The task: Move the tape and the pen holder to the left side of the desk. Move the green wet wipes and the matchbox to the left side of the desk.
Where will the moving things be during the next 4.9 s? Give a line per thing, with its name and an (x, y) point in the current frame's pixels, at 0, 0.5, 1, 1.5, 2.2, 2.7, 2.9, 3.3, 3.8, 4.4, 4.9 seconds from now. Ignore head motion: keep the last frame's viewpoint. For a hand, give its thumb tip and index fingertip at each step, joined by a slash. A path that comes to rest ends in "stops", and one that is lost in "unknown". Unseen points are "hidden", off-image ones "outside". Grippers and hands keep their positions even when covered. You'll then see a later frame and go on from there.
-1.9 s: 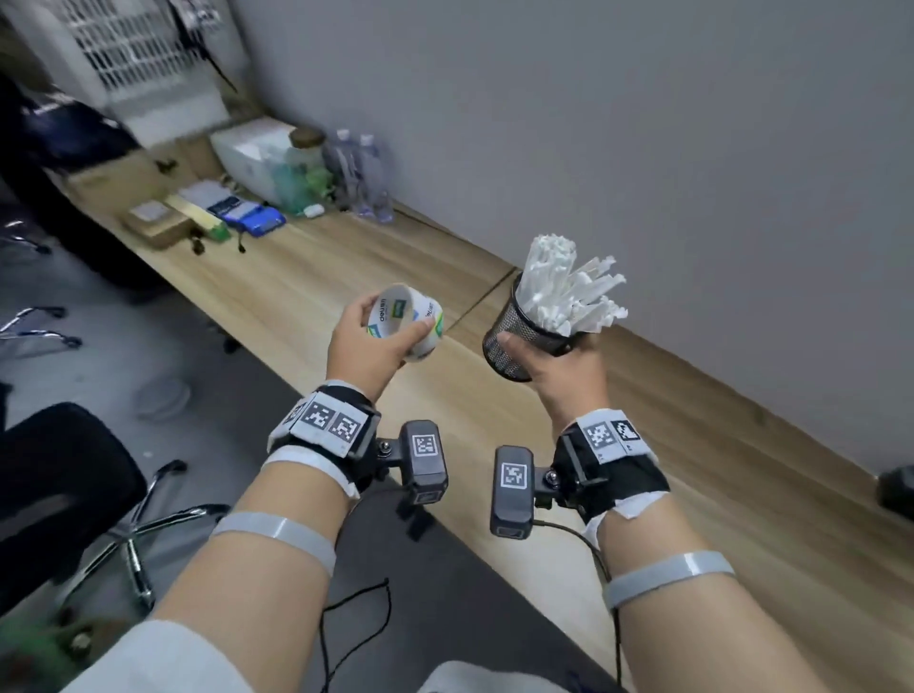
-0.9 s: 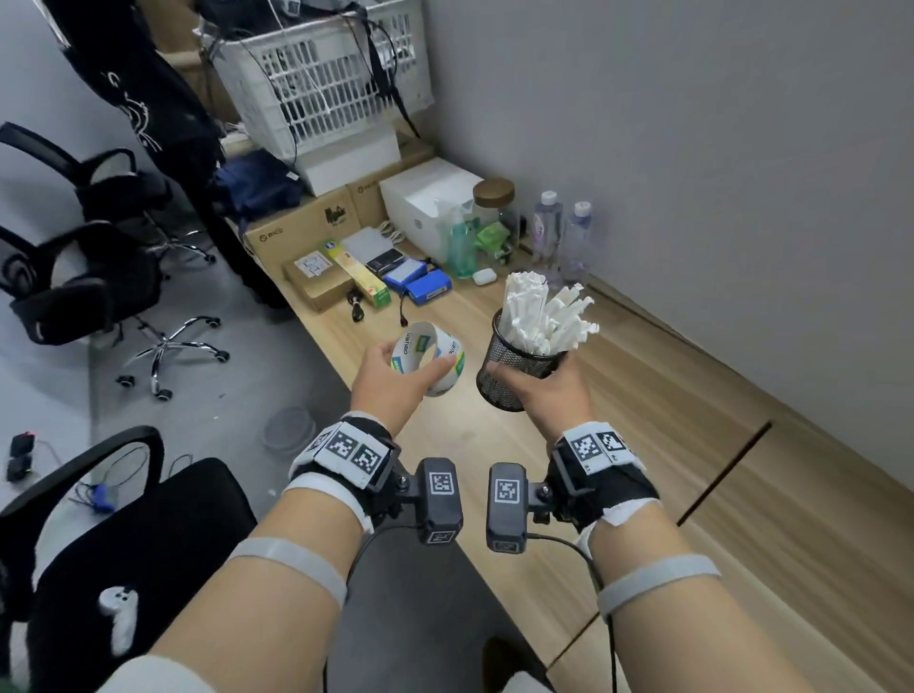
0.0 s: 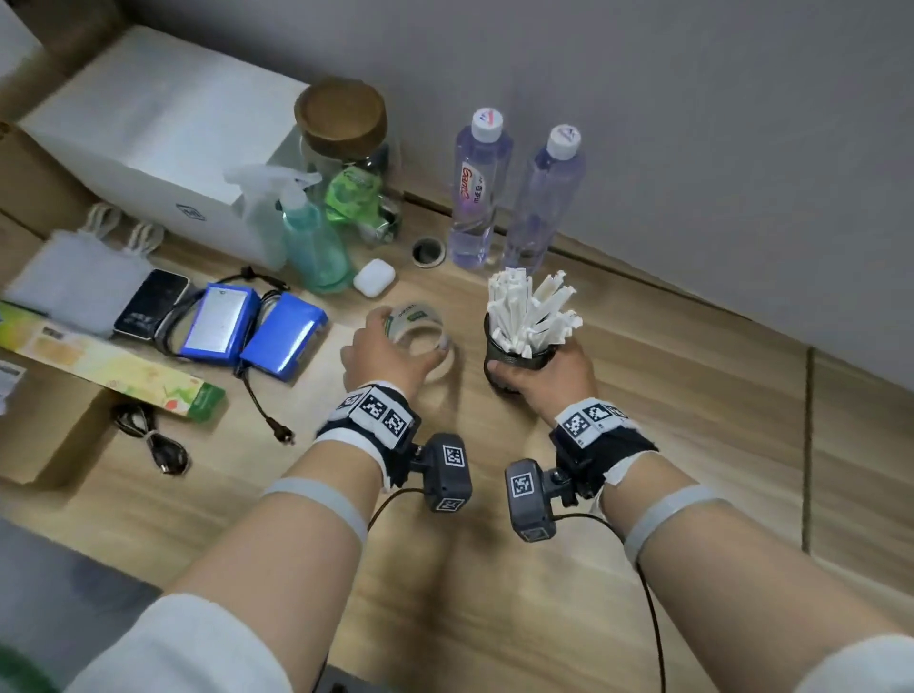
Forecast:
roll of clear tape: (421, 339) (425, 284) stops
black mesh pen holder with white straws: (520, 343) (512, 301) stops
left hand: (446, 345)/(390, 310) (441, 320)/(391, 268) (642, 385)/(628, 383) outside outside outside outside outside outside outside outside
right hand: (484, 364)/(521, 334) (482, 323)/(523, 300) (832, 443)/(869, 411) outside outside outside outside outside outside outside outside

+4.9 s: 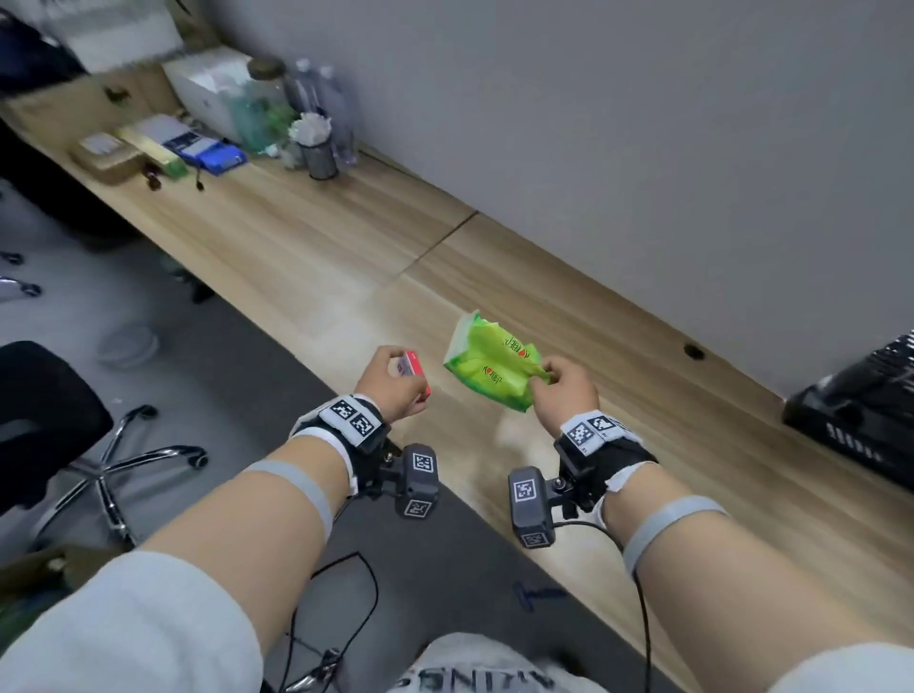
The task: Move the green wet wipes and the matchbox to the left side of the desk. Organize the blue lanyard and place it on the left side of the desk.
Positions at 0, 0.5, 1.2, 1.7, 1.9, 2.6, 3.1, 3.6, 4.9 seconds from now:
green wet wipes pack: (494, 361) (338, 271) (262, 204) (242, 180) (254, 180) (277, 171) (272, 169) (272, 169) hidden
red and white matchbox: (413, 372) (248, 280) (175, 207) (183, 178) (197, 173) (255, 161) (253, 161) (253, 161) hidden
left hand: (421, 389)/(415, 355) (260, 287)/(245, 265) (179, 209)/(170, 196) (180, 182)/(182, 167) (192, 174)/(192, 168) (241, 161)/(250, 161) (227, 155)/(234, 153) (258, 186)/(270, 186) (549, 490)/(559, 501)
right hand: (534, 382)/(528, 382) (373, 283)/(364, 280) (282, 207)/(277, 201) (251, 184)/(252, 182) (260, 183)/(265, 181) (291, 171)/(289, 163) (282, 169)/(293, 163) (289, 216)/(302, 209) (530, 683)/(525, 651)

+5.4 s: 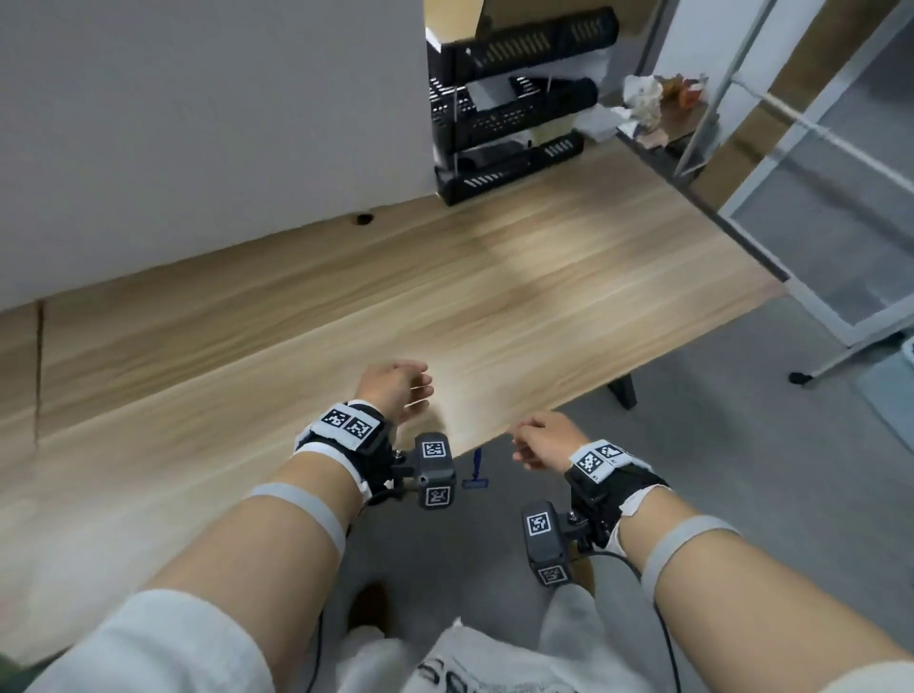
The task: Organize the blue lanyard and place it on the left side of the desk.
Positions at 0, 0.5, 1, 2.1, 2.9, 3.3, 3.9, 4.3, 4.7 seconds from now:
blue lanyard with badge holder: (476, 481) (476, 481) (480, 486) (812, 332) outside outside outside outside (859, 441)
left hand: (419, 372)/(426, 372) (437, 457)/(444, 470) (442, 457)/(446, 463) (852, 344)/(871, 358) outside outside outside outside outside
right hand: (520, 432)/(511, 436) (488, 460)/(489, 455) (480, 487)/(477, 494) outside outside outside outside outside outside

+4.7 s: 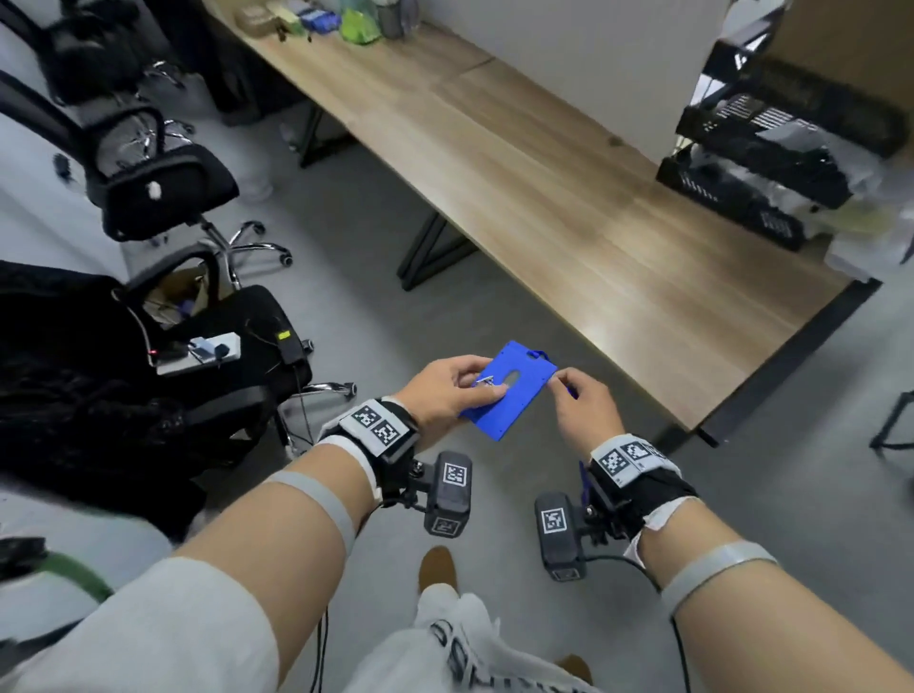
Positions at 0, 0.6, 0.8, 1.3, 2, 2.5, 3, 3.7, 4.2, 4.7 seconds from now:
blue lanyard with badge holder: (508, 389) (350, 270) (345, 239) (330, 145) (269, 45) (253, 30) outside (259, 0) (312, 35) (332, 37)
left hand: (500, 392)/(505, 373) (344, 259)/(350, 261) (338, 226)/(347, 233) (332, 140)/(332, 139) (266, 41)/(265, 37) (253, 32)/(253, 33) outside (256, 15)/outside (275, 27)/(277, 16) (301, 38)/(305, 30)
right hand: (549, 379)/(541, 393) (374, 287)/(366, 298) (363, 255)/(360, 267) (345, 148)/(351, 159) (285, 57)/(285, 73) (254, 1)/(262, 12) (263, 2)/(258, 8) outside/(257, 6) (315, 40)/(311, 37) (333, 42)/(337, 41)

